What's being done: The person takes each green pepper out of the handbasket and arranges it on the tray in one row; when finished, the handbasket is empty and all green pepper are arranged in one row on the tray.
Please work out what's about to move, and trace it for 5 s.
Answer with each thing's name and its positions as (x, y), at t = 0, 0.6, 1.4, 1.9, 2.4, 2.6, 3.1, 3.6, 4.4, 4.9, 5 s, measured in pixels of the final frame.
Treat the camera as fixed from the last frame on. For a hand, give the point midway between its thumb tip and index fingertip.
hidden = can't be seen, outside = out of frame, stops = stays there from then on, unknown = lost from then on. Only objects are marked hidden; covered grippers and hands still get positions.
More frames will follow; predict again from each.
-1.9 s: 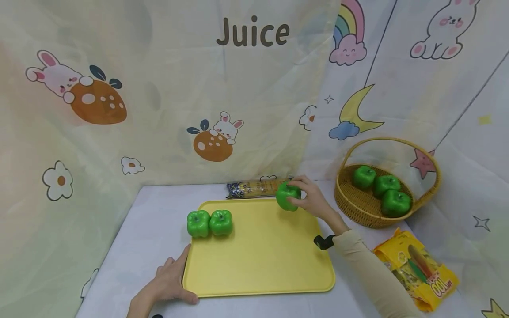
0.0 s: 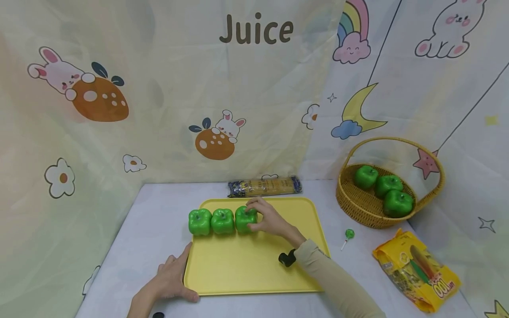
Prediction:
right hand: (247, 220) (247, 218) (246, 218) (246, 218) (260, 206) (273, 200) (305, 184) (339, 170) (387, 181) (391, 188) (391, 190)

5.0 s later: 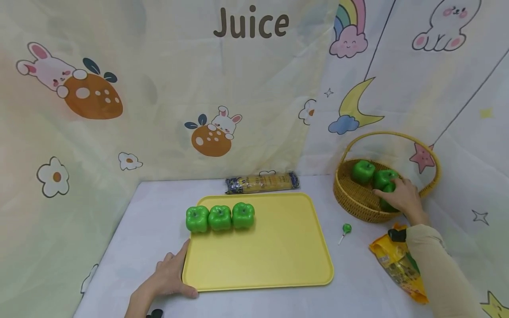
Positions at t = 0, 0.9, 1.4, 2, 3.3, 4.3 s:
green bell pepper: (394, 197) (394, 197) (390, 197) (386, 190) (340, 179) (278, 200)
right hand: (388, 185) (393, 192) (389, 191) (385, 184) (338, 174) (273, 197)

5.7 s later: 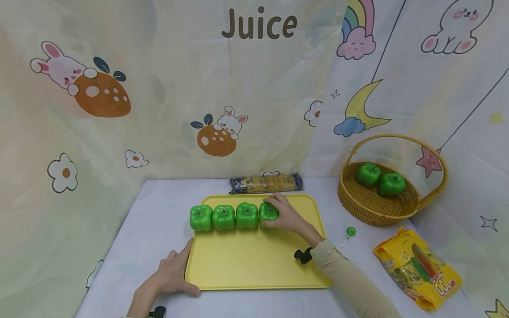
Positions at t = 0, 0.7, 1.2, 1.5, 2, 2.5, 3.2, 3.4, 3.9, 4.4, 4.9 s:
right hand: (264, 213) (263, 214) (264, 213) (269, 209) (292, 194) (321, 173) (362, 160) (368, 159) (371, 162) (372, 171) (374, 167)

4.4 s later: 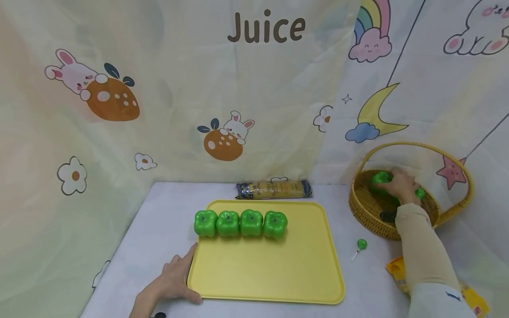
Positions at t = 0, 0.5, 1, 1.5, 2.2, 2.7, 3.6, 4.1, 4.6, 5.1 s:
green bell pepper: (383, 183) (386, 181) (389, 180) (377, 183) (334, 197) (316, 210) (302, 227) stops
right hand: (387, 179) (389, 175) (394, 173) (381, 176) (334, 194) (314, 208) (300, 225) stops

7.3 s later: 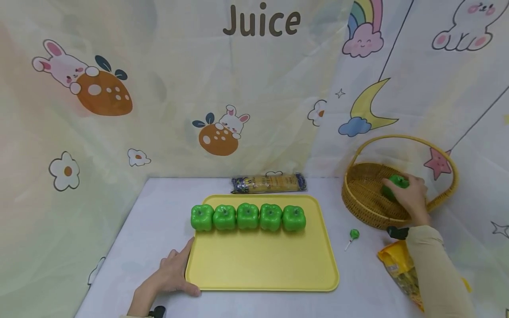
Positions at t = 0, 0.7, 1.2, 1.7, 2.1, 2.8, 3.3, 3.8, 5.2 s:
green bell pepper: (396, 187) (396, 186) (395, 187) (393, 188) (388, 183) (368, 186) (343, 196) (330, 208) (318, 220)
right hand: (400, 177) (402, 182) (403, 184) (401, 183) (395, 179) (373, 184) (348, 196) (335, 208) (320, 220)

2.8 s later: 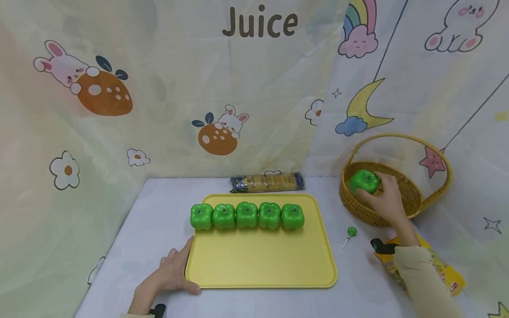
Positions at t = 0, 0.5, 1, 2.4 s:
green bell pepper: (364, 184) (340, 194) (328, 205) (316, 218)
right hand: (370, 182) (345, 193) (332, 205) (318, 218)

